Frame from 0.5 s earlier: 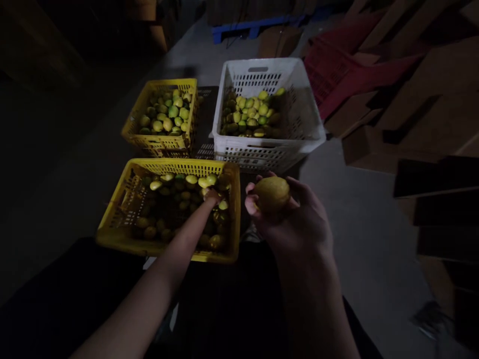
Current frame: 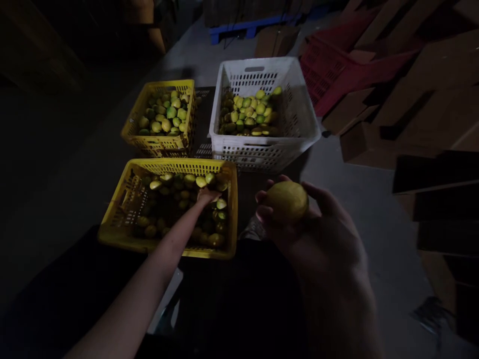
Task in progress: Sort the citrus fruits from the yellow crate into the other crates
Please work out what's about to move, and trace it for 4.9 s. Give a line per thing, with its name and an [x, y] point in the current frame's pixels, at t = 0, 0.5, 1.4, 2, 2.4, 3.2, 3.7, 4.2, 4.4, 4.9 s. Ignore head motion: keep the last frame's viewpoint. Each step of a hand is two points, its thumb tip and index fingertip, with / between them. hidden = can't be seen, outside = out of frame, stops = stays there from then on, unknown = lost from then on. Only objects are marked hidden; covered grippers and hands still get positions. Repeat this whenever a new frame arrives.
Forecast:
small yellow lemon: [287, 202] [277, 200] [129, 223] [150, 193] [158, 200] [128, 192] [114, 192] [103, 192] [87, 196] [74, 213]
large mottled green-yellow citrus: hidden [214, 196] [94, 206] [107, 191] [120, 193] [133, 198] [121, 210] [146, 184] [142, 185] [126, 199]
right hand: [295, 183]/[284, 176] [289, 177]/[277, 175] [126, 193]/[127, 201] [146, 171]/[155, 172] [151, 176]/[155, 185] [111, 190]/[125, 174] [97, 235]/[93, 197] [112, 206]/[140, 169] [107, 212]/[134, 169] [97, 230]/[108, 184]

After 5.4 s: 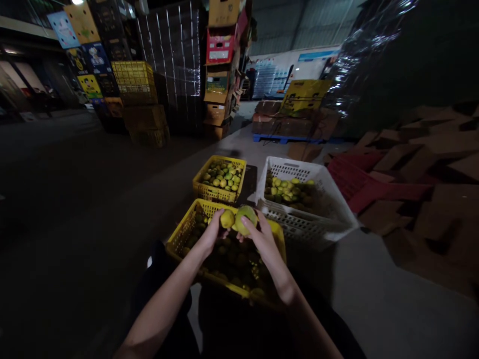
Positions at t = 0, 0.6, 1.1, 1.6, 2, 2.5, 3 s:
small yellow lemon: [227, 219] [222, 216] [221, 219] [223, 234] [221, 222] [223, 216] [220, 231]
large mottled green-yellow citrus: [245, 219] [245, 222] [249, 226] [254, 241] [248, 229] [250, 226] [256, 238]
left hand: [222, 208]/[228, 220] [219, 209]/[225, 212] [218, 205]/[226, 212] [229, 217]/[234, 232] [223, 210]/[233, 211] [217, 208]/[229, 208] [225, 212]/[224, 222]
right hand: [239, 217]/[244, 212] [247, 214]/[245, 214] [256, 213]/[249, 217] [258, 213]/[248, 231] [252, 215]/[247, 218] [256, 213]/[251, 216] [260, 220]/[250, 227]

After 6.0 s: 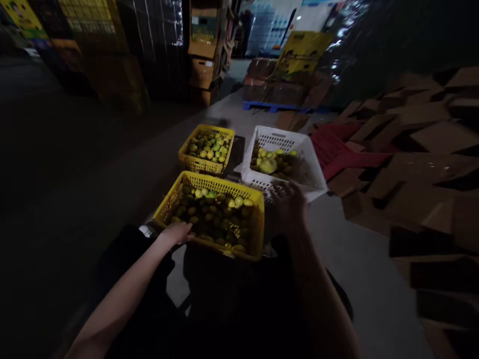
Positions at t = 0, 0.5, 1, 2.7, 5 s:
large green lemon: hidden hidden hidden [268, 205] [243, 211]
left hand: [192, 238]/[192, 230] [201, 233]/[198, 230] [216, 208]/[215, 208] unknown

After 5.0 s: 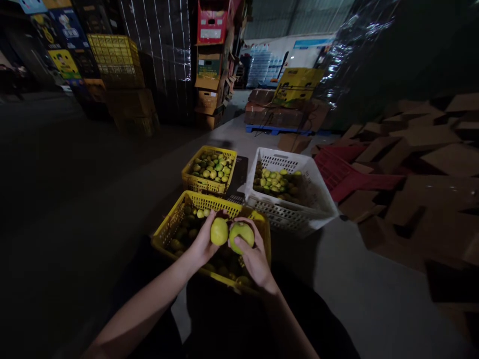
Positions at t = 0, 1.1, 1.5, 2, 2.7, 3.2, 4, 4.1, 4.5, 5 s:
large green lemon: [242, 237] [236, 239] [242, 241] [241, 236] [249, 231] [245, 226] [244, 229] [243, 227] [251, 232] [246, 233]
round yellow-green lemon: [219, 231] [209, 222] [215, 232] [210, 226] [209, 219] [217, 217] [215, 218] [215, 217] [211, 215] [212, 219]
left hand: [216, 209]/[225, 211] [204, 213]/[209, 211] [218, 215]/[222, 224] [210, 213]/[218, 212] [206, 207]/[210, 198] [211, 205]/[217, 195] [207, 211]/[209, 208] [208, 211]/[209, 209] [211, 203]/[213, 203] [213, 207]/[214, 208]
right hand: [233, 237]/[238, 223] [241, 227]/[236, 226] [243, 220]/[239, 227] [243, 222]/[238, 220] [263, 215]/[253, 214] [260, 213]/[252, 209] [247, 222]/[248, 220] [248, 221]/[247, 218] [257, 212]/[252, 218] [249, 216]/[249, 220]

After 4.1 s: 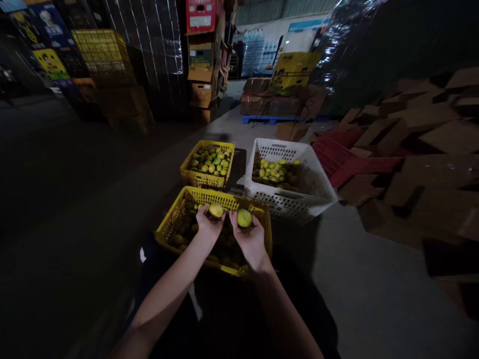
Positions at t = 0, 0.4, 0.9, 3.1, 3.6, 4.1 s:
left hand: [208, 205]/[210, 203] [211, 197]/[212, 196] [213, 200]/[214, 202] [193, 250]/[188, 249] [184, 247]/[184, 240] [187, 247]/[185, 240]
right hand: [248, 212]/[247, 209] [256, 202]/[252, 208] [248, 206]/[248, 210] [252, 218]/[248, 216] unknown

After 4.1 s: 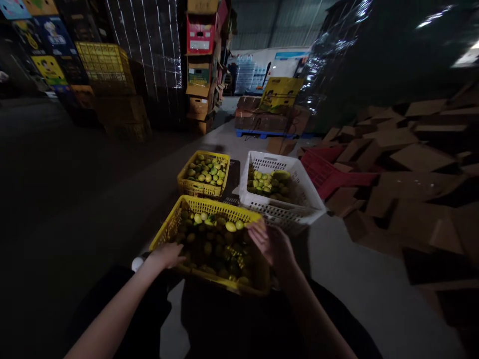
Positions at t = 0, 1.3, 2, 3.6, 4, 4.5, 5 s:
large oval yellow lemon: hidden hidden [206, 240] [257, 254] [248, 245] [253, 244] [236, 229]
oval yellow-green lemon: hidden hidden hidden hidden [208, 211] [196, 222] [214, 225]
left hand: [185, 257]/[182, 250] [185, 258]/[184, 254] [205, 245]/[200, 238] [202, 250]/[199, 247] [204, 209]/[207, 206] [190, 217]/[198, 211] [205, 210]/[212, 210]
right hand: [266, 224]/[265, 219] [262, 238]/[258, 236] [252, 239]/[253, 237] [257, 238]/[255, 241] [250, 227]/[243, 228] [255, 227]/[248, 228] [242, 215]/[238, 215]

